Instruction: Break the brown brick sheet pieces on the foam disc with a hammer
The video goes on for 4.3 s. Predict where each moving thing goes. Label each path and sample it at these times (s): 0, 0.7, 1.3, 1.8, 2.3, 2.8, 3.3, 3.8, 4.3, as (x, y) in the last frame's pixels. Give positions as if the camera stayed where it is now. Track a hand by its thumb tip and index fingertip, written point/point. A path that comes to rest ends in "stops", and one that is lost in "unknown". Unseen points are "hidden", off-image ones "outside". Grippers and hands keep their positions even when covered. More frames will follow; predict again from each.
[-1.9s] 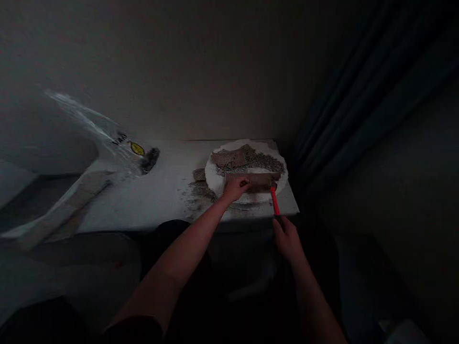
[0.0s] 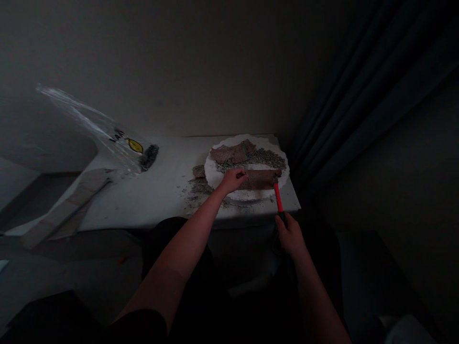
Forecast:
hammer with red and black handle: (280, 205) (279, 206) (280, 205) (276, 202) (267, 205) (266, 207) (268, 202) (262, 209) (270, 207)
left hand: (249, 177)/(246, 179) (253, 182)/(250, 185) (253, 183)/(250, 186) (253, 185)/(251, 186) (253, 185)/(251, 186) (253, 186)/(250, 187) (253, 187)/(250, 189) (243, 181)/(246, 173) (207, 170)/(206, 164)
right hand: (277, 216)/(274, 215) (277, 216)/(274, 216) (276, 216)/(274, 216) (275, 217)/(268, 216) (266, 217)/(261, 216) (265, 217)/(261, 218) (266, 216)/(261, 215) (262, 218)/(259, 220) (268, 218)/(265, 220)

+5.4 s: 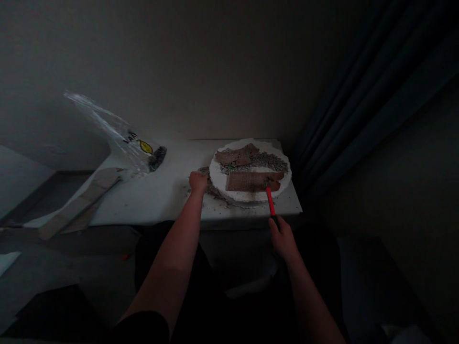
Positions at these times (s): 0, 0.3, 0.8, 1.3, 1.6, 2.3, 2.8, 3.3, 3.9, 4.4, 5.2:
left hand: (212, 172)/(210, 171) (242, 175)/(239, 176) (253, 183)/(252, 184) (256, 185)/(256, 186) (256, 185)/(256, 186) (257, 187)/(256, 187) (257, 187)/(255, 188) stops

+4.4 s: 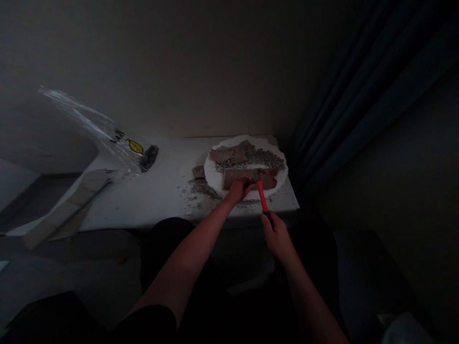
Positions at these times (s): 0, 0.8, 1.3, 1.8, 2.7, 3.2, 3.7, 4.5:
hammer with red and black handle: (265, 205) (267, 201) (264, 207) (268, 197) (268, 172) stops
left hand: (253, 185)/(251, 186) (254, 186)/(251, 188) (245, 184)/(249, 176) (249, 178)/(249, 173) (261, 268)/(262, 260) unknown
right hand: (265, 215)/(260, 215) (265, 214)/(261, 214) (263, 216)/(260, 218) (266, 209)/(263, 210) (258, 182)/(256, 182) (254, 188)/(252, 189) (255, 185)/(253, 186) (260, 177)/(258, 175)

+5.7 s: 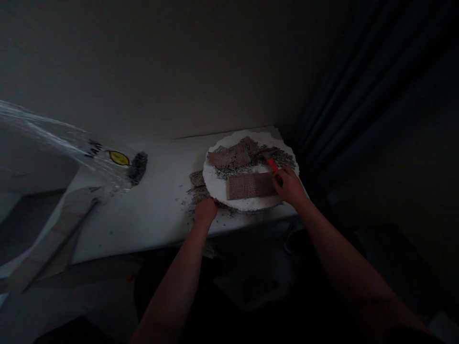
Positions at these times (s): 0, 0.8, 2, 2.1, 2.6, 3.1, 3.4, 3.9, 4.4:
left hand: (213, 204)/(212, 204) (217, 188)/(216, 183) (264, 188)/(261, 191) (265, 189)/(262, 192) (247, 171)/(244, 173) (251, 175)/(247, 177) (251, 175)/(247, 178) (264, 187)/(260, 190) (265, 189)/(261, 193)
right hand: (274, 179)/(272, 178) (286, 185)/(290, 181) (282, 191)/(287, 185) stops

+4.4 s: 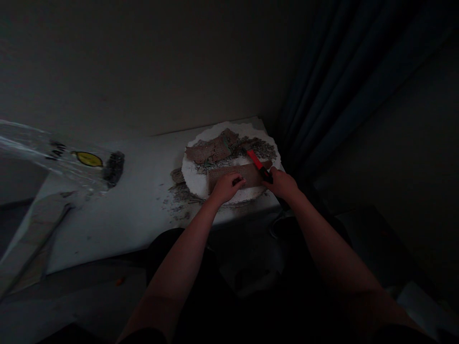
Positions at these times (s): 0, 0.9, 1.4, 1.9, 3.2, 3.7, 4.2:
hammer with red and black handle: (263, 169) (283, 188) (271, 205) (273, 206) (270, 207) (261, 166) (259, 168)
left hand: (245, 181)/(243, 185) (247, 183)/(245, 183) (247, 183)/(246, 184) (247, 184)/(245, 186) (229, 177)/(229, 167) (257, 271)/(257, 264) (259, 274)/(262, 268)
right hand: (263, 183)/(269, 175) (283, 202)/(279, 200) (274, 226)/(272, 216) (272, 227)/(272, 216) (270, 224)/(268, 216) (263, 174)/(264, 164) (233, 188)/(233, 189)

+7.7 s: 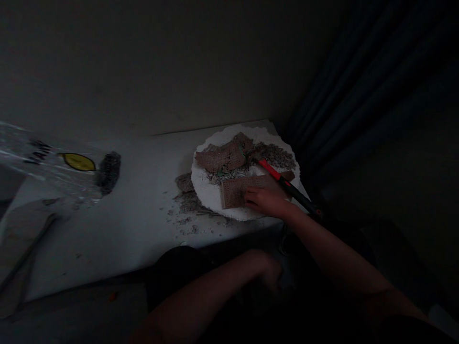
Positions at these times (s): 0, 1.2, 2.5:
left hand: (280, 300)/(272, 287) (210, 231)/(205, 234) (249, 273)/(254, 262)
right hand: (245, 204)/(245, 206) (252, 192)/(251, 187) (252, 200)/(252, 201)

